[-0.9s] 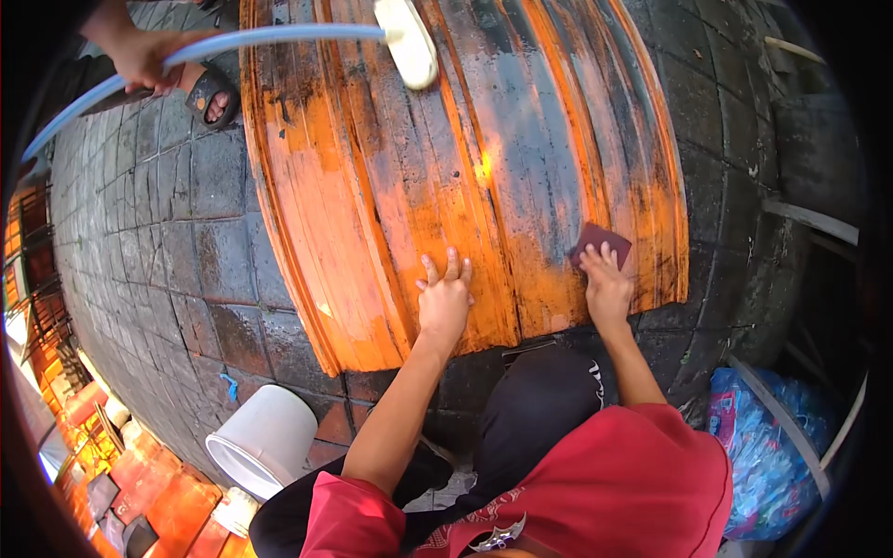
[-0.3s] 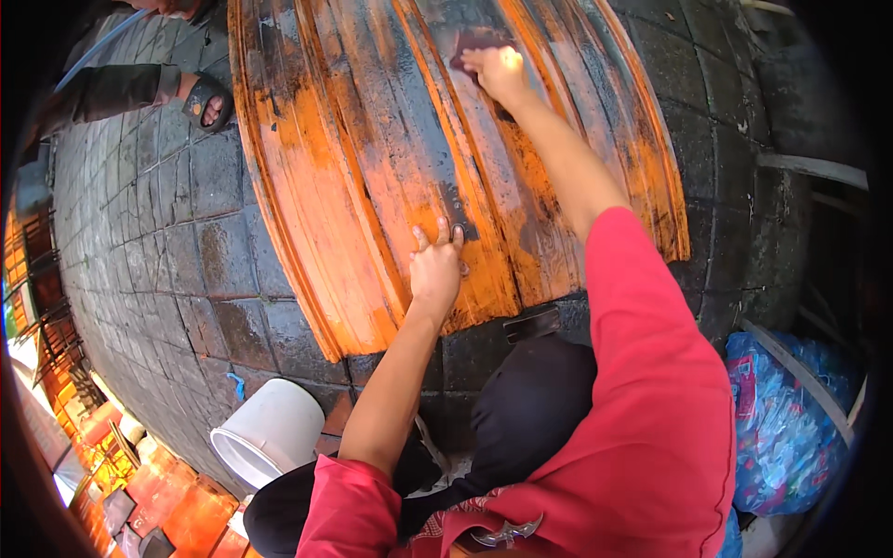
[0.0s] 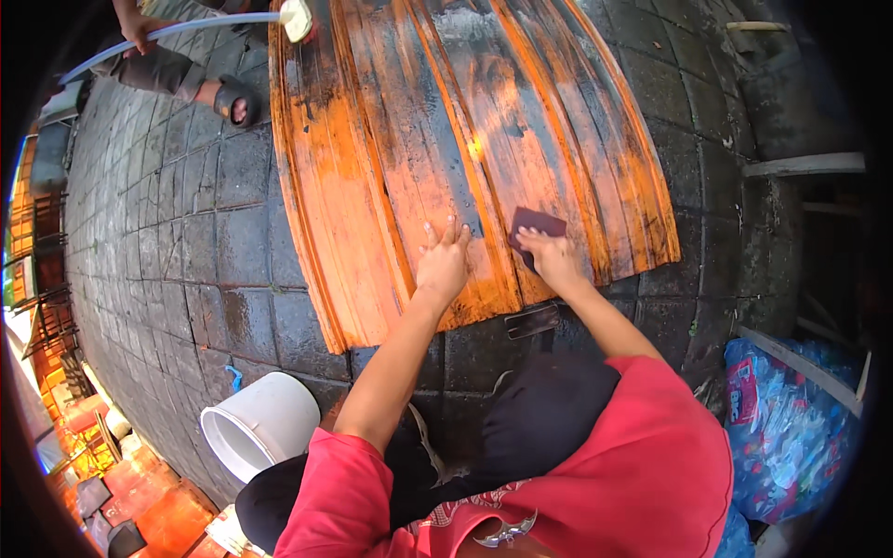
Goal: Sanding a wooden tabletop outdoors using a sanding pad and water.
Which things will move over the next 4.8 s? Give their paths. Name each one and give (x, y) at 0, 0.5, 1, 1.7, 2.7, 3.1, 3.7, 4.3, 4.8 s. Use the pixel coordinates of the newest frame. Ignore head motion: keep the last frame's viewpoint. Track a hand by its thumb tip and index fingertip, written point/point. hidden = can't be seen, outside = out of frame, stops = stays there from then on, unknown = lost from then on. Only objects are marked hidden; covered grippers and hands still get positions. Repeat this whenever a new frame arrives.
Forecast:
maroon sanding pad: (537, 232) (534, 108) (541, 206) (539, 152) (553, 216) (553, 218) (552, 221) stops
left hand: (466, 263)/(465, 229) (265, 337)/(262, 314) (252, 363)/(242, 352) (261, 364)/(251, 354) (273, 416)/(276, 411) (273, 400)/(273, 396) (262, 384)/(265, 382) (243, 393)/(251, 402) (216, 404)/(228, 354)
right hand: (532, 234)/(521, 226) (522, 121)/(521, 100) (516, 231)/(532, 198) (515, 173)/(526, 148) (533, 238)/(544, 207) unknown

